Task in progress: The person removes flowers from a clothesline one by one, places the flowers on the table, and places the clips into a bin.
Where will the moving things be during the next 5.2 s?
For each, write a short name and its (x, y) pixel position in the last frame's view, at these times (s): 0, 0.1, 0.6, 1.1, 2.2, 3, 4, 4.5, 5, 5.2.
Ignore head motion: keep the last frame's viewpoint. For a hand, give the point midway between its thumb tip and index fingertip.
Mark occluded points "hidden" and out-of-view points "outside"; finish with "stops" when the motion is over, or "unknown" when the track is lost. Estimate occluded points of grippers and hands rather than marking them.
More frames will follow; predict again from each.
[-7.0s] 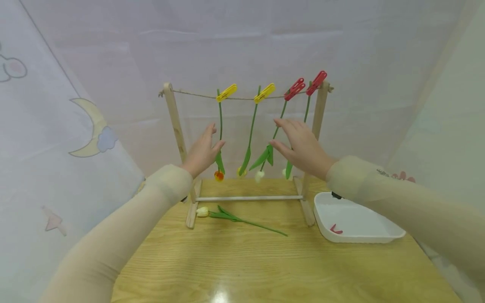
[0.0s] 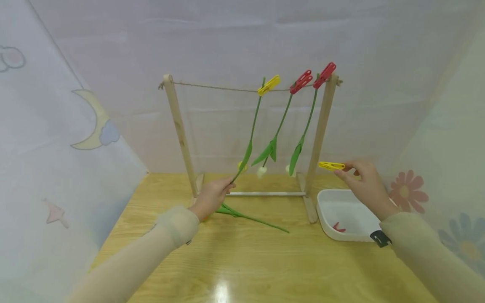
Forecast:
orange tulip: (223, 191) (226, 189) (236, 196) (236, 204) (238, 209) (237, 211) (238, 214) (239, 216) (243, 218) (242, 220)
yellow clothespin: (332, 166) (332, 169) (336, 176) (342, 187) (339, 199) (336, 202) (331, 205) (329, 208) (331, 214) (331, 214)
left hand: (240, 183) (242, 185) (256, 193) (262, 197) (265, 209) (265, 212) (267, 216) (268, 220) (271, 225) (271, 227)
right hand: (344, 170) (344, 173) (348, 179) (352, 190) (348, 199) (344, 202) (339, 206) (338, 209) stops

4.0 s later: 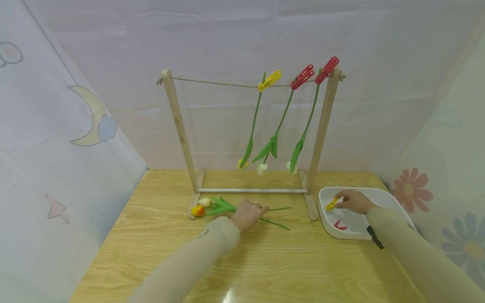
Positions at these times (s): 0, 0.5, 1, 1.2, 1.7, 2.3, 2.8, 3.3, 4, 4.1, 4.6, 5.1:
orange tulip: (238, 211) (239, 213) (243, 215) (243, 217) (244, 226) stops
left hand: (267, 213) (269, 217) (272, 223) (271, 224) (265, 221) (256, 200) (250, 186) (248, 176) (248, 167) (248, 166) (253, 163) (254, 156)
right hand: (341, 204) (340, 207) (341, 209) (341, 208) (345, 205) (344, 194) (338, 185) (335, 179) (329, 172) (327, 171) (321, 165) (313, 153)

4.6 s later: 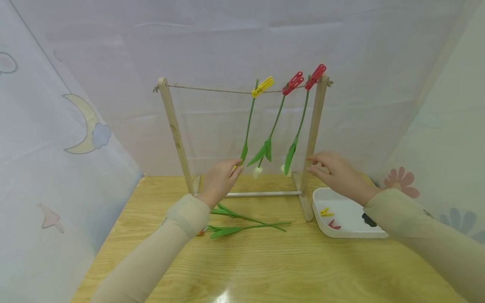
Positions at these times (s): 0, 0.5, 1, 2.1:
left hand: (248, 166) (249, 159) (246, 153) (251, 133)
right hand: (313, 166) (306, 154) (300, 145) (289, 111)

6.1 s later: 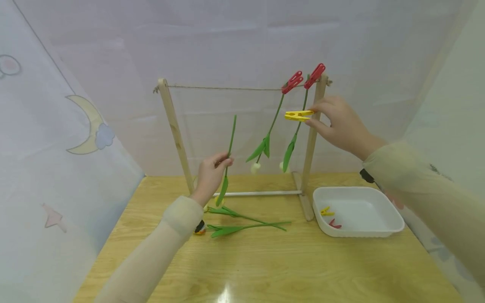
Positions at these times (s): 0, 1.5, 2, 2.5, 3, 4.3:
yellow tulip: (227, 163) (228, 180) (232, 190) (242, 205) (241, 208) (242, 218)
yellow clothespin: (299, 115) (323, 142) (332, 155) (339, 166) (347, 175) (345, 197)
left hand: (236, 157) (239, 177) (247, 189) (255, 204) (254, 209) (259, 225)
right hand: (313, 118) (337, 148) (346, 160) (351, 171) (360, 180) (356, 198)

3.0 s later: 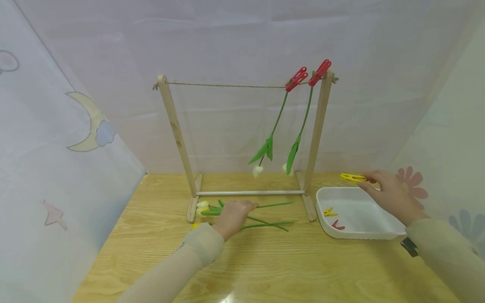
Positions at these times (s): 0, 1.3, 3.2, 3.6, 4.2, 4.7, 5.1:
yellow tulip: (242, 209) (243, 218) (244, 222) (240, 226) stops
yellow clothespin: (353, 178) (350, 198) (348, 220) stops
left hand: (256, 209) (260, 225) (259, 218) (256, 199) (258, 178) (255, 168) (256, 165)
right hand: (365, 181) (361, 199) (358, 207) (353, 190) (339, 159) (331, 150) (322, 136)

